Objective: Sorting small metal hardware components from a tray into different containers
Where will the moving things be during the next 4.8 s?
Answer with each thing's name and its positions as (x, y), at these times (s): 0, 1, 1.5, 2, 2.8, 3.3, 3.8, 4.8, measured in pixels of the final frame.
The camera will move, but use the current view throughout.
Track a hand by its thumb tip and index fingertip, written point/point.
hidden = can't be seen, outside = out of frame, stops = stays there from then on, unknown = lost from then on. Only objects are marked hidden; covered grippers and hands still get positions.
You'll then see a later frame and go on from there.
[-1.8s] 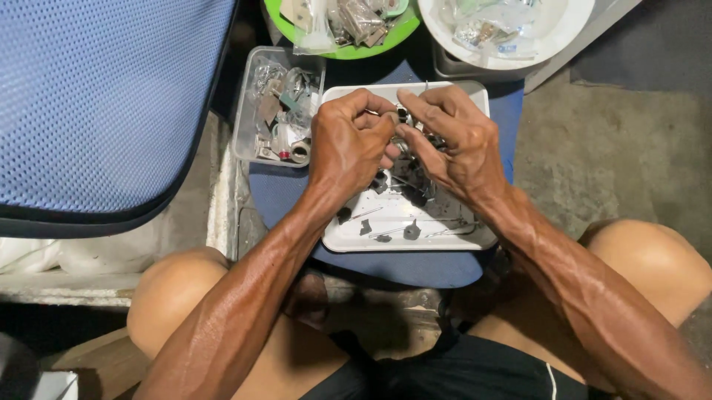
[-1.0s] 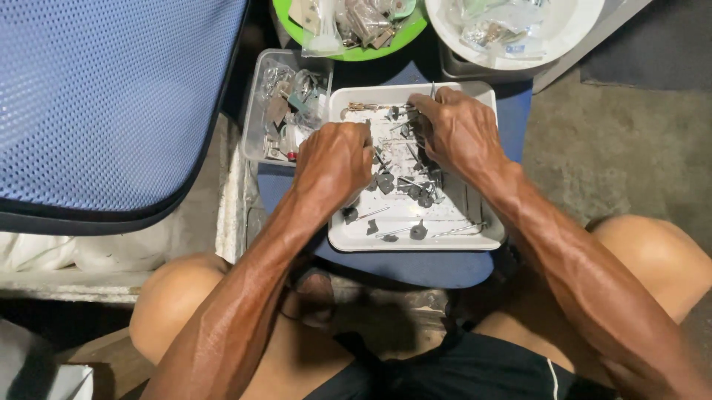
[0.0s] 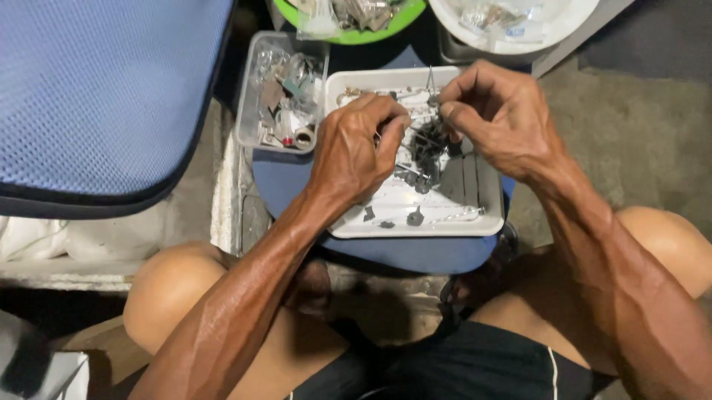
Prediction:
tangled bunch of roofing nails: (429, 136) (444, 124) (439, 132) (438, 132) (442, 108) stops
silver roofing nail: hidden hidden hidden hidden (417, 154) (417, 150) (422, 132) (412, 137)
left hand: (402, 120)/(404, 124) (412, 125)/(396, 100) (383, 120)/(385, 118) (379, 183)/(380, 171) (398, 152)/(400, 147) (404, 146)/(403, 140) (413, 134)/(422, 128) (397, 137)/(403, 134)
right hand: (446, 107)/(447, 108) (467, 117)/(471, 119) (486, 174)/(475, 160) (456, 161)/(455, 149) (431, 168)/(432, 165) (437, 163)/(433, 164) (428, 148)/(425, 133) (418, 146)/(426, 132)

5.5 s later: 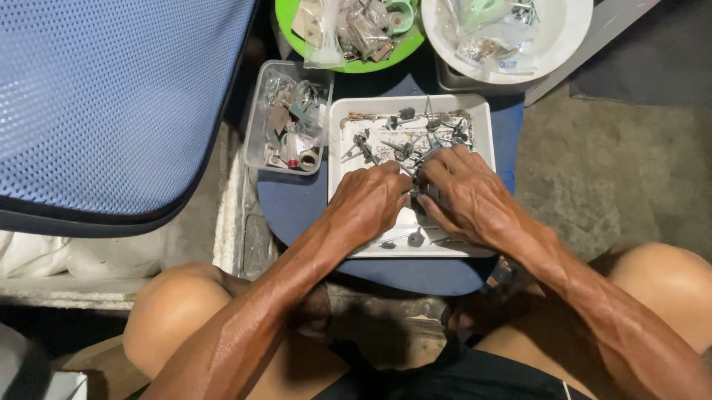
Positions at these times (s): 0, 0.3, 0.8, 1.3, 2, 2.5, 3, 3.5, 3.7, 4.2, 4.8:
tangled bunch of roofing nails: (436, 140) (436, 140) (436, 140) (440, 155) (440, 147) (440, 147) (440, 147) (431, 152) (432, 147) (418, 147) (440, 143)
left hand: (404, 198)/(402, 199) (411, 178)/(413, 173) (433, 171)/(429, 161) (406, 182)/(409, 174) (402, 176)/(410, 170) (406, 180)/(414, 175) (391, 147)/(405, 145) (407, 194)/(399, 188) (399, 194)/(398, 191) (379, 166)/(371, 167) (415, 174)/(425, 172)
right hand: (428, 197)/(425, 182) (440, 182)/(443, 167) (424, 170)/(429, 165) (460, 190)/(455, 180) (449, 196)/(440, 192) (440, 198)/(433, 191) (448, 198)/(449, 194) (461, 189)/(454, 168) (451, 178)/(445, 165) (415, 181)/(420, 172) (440, 177)/(443, 173)

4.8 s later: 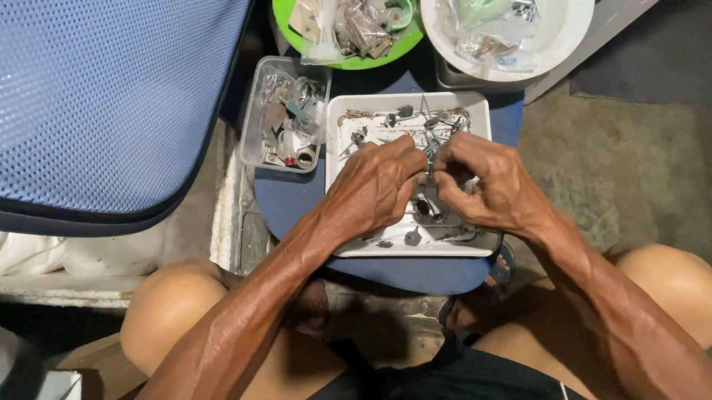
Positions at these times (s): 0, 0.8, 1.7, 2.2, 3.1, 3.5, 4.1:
tangled bunch of roofing nails: (437, 142) (438, 150) (431, 166) (438, 177) stops
left hand: (412, 173)/(422, 172) (406, 196)/(397, 177) (374, 165)/(385, 158) (380, 169)/(383, 171) (413, 174)/(410, 171) (411, 164)/(414, 161) (408, 147)/(416, 139)
right hand: (437, 177)/(440, 173) (466, 174)/(471, 177) (444, 156)/(450, 147) (451, 148)/(450, 149) (454, 147)/(453, 148) (465, 153)/(460, 149) (448, 166)/(447, 154)

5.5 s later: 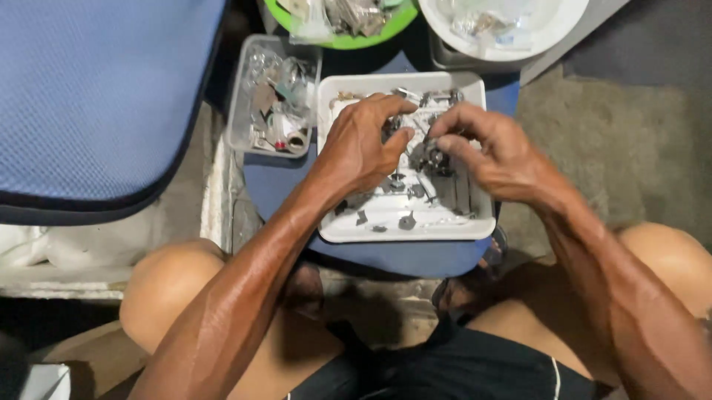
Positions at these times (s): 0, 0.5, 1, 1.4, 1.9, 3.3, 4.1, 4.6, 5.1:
tangled bunch of roofing nails: (429, 156) (444, 156) (444, 156) (444, 156) (442, 159) hidden hidden hidden hidden
silver roofing nail: hidden hidden hidden hidden hidden (440, 149) (422, 160) (433, 152) (443, 138)
left hand: (410, 129)/(415, 106) (431, 126)/(428, 137) (452, 138)/(447, 125) (420, 161)/(410, 151) (422, 160)/(418, 154) (442, 155)/(437, 147) (407, 154)/(414, 140) (416, 152)/(423, 158) (432, 145)/(443, 152)
right hand: (442, 141)/(436, 139) (465, 121)/(463, 113) (448, 131)/(446, 129) (458, 129)/(457, 117) (445, 154)/(442, 144) (445, 157)/(448, 147) (437, 166)/(431, 159) (448, 159)/(445, 144) (450, 142)/(453, 130)

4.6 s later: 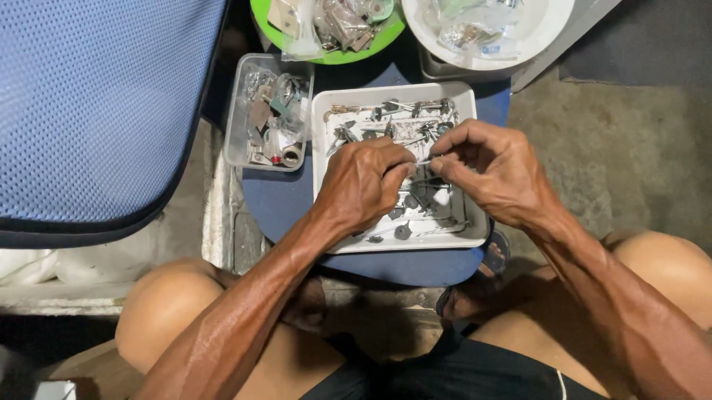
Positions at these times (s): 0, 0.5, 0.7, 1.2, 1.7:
silver roofing nail: (423, 162) (430, 149) (441, 151) hidden hidden
left hand: (405, 163)/(413, 168) (419, 156)/(431, 163) (444, 150)/(432, 136) (409, 170)/(391, 164) (408, 180)/(401, 181)
right hand: (437, 169)/(434, 154) (436, 152)/(440, 140) (436, 160)/(438, 149) (443, 211)/(444, 202) (440, 190)/(433, 185)

